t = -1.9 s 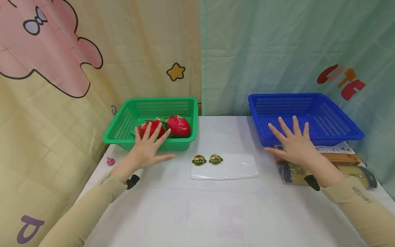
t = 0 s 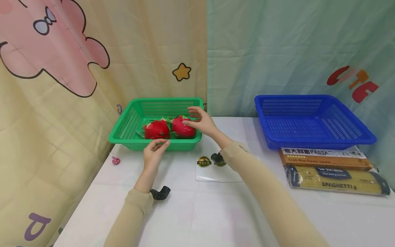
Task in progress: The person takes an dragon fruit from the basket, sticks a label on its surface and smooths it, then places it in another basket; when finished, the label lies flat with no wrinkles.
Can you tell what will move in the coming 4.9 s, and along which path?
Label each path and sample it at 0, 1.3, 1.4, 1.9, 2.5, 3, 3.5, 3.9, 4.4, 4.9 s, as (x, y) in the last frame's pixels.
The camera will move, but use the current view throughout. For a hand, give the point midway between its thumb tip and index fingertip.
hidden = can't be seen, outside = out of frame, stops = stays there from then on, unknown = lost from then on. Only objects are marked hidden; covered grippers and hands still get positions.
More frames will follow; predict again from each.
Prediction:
red dragon fruit: (183, 128) (184, 128) (183, 128) (183, 129) (183, 130) (184, 128) (201, 135) (220, 175) (226, 191) (223, 185)
left hand: (166, 142) (166, 142) (166, 142) (166, 143) (166, 143) (166, 142) (177, 142) (212, 178) (221, 193) (214, 184)
right hand: (184, 115) (176, 125) (177, 125) (179, 122) (181, 120) (179, 113) (202, 116) (219, 151) (231, 187) (231, 184)

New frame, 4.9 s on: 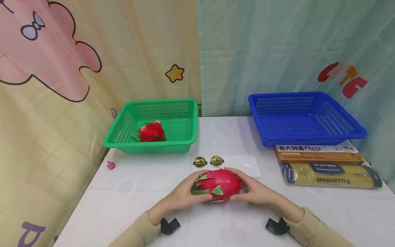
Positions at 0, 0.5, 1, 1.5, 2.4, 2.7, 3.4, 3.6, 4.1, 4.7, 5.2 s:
round gold and black label: (217, 161) (217, 161) (217, 161) (217, 161) (216, 160) (217, 157) (232, 175) (232, 177) (227, 179) (225, 179) (224, 187)
left hand: (209, 184) (206, 181) (194, 161) (199, 157) (199, 160) (199, 160) (218, 189) (218, 187) (218, 191) (218, 185) (219, 190)
right hand: (226, 184) (228, 184) (232, 159) (218, 155) (217, 158) (219, 155) (232, 171) (230, 173) (227, 176) (225, 175) (216, 182)

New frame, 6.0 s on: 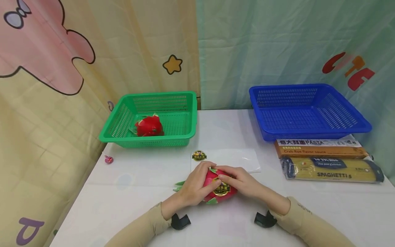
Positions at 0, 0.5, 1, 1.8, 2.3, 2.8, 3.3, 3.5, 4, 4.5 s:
red dragon fruit: (217, 186) (215, 184) (216, 183) (217, 183) (217, 185) (218, 187) (216, 181) (215, 181) (224, 183) (282, 116)
round gold and black label: (221, 187) (217, 183) (220, 181) (220, 180) (220, 183) (220, 185) (219, 179) (219, 178) (228, 181) (292, 118)
left hand: (217, 175) (212, 168) (216, 171) (217, 172) (216, 174) (218, 181) (214, 179) (215, 178) (224, 177) (240, 122)
right hand: (215, 174) (215, 176) (216, 170) (215, 175) (217, 179) (219, 183) (220, 179) (221, 179) (225, 179) (290, 116)

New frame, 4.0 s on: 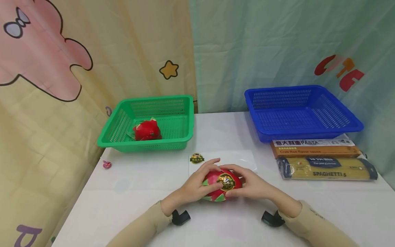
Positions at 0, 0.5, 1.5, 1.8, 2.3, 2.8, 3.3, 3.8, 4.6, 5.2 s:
red dragon fruit: (222, 185) (276, 117) (282, 120) stops
round gold and black label: (226, 182) (286, 119) (286, 119) (281, 123) stops
left hand: (221, 178) (236, 124) (261, 128) (259, 130) (209, 118) (146, 99) (137, 115) (138, 120) (138, 124) (140, 127)
right hand: (222, 180) (284, 117) (285, 117) (288, 118) (250, 105) (192, 135) (186, 137) stops

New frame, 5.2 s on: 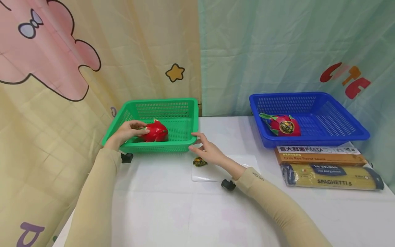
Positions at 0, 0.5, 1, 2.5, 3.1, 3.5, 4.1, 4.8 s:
red dragon fruit: (154, 132) (157, 132) (159, 131) (224, 185) (222, 193) stops
left hand: (145, 129) (145, 132) (148, 132) (213, 185) (211, 190) (207, 187) (190, 158) (194, 162)
right hand: (189, 141) (189, 141) (189, 141) (233, 183) (230, 193) (233, 185) (214, 151) (202, 156)

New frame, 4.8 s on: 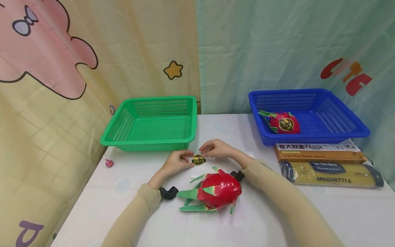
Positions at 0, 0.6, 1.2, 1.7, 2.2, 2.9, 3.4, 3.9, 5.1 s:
round gold and black label: (199, 160) (199, 161) (220, 166) (225, 184) stops
left hand: (192, 160) (193, 160) (202, 167) (216, 179) (221, 179) (224, 182) (224, 183) (220, 176) (222, 184)
right hand: (200, 155) (200, 158) (220, 163) (223, 180) (222, 179) (220, 178) (228, 166) (221, 174) (223, 171)

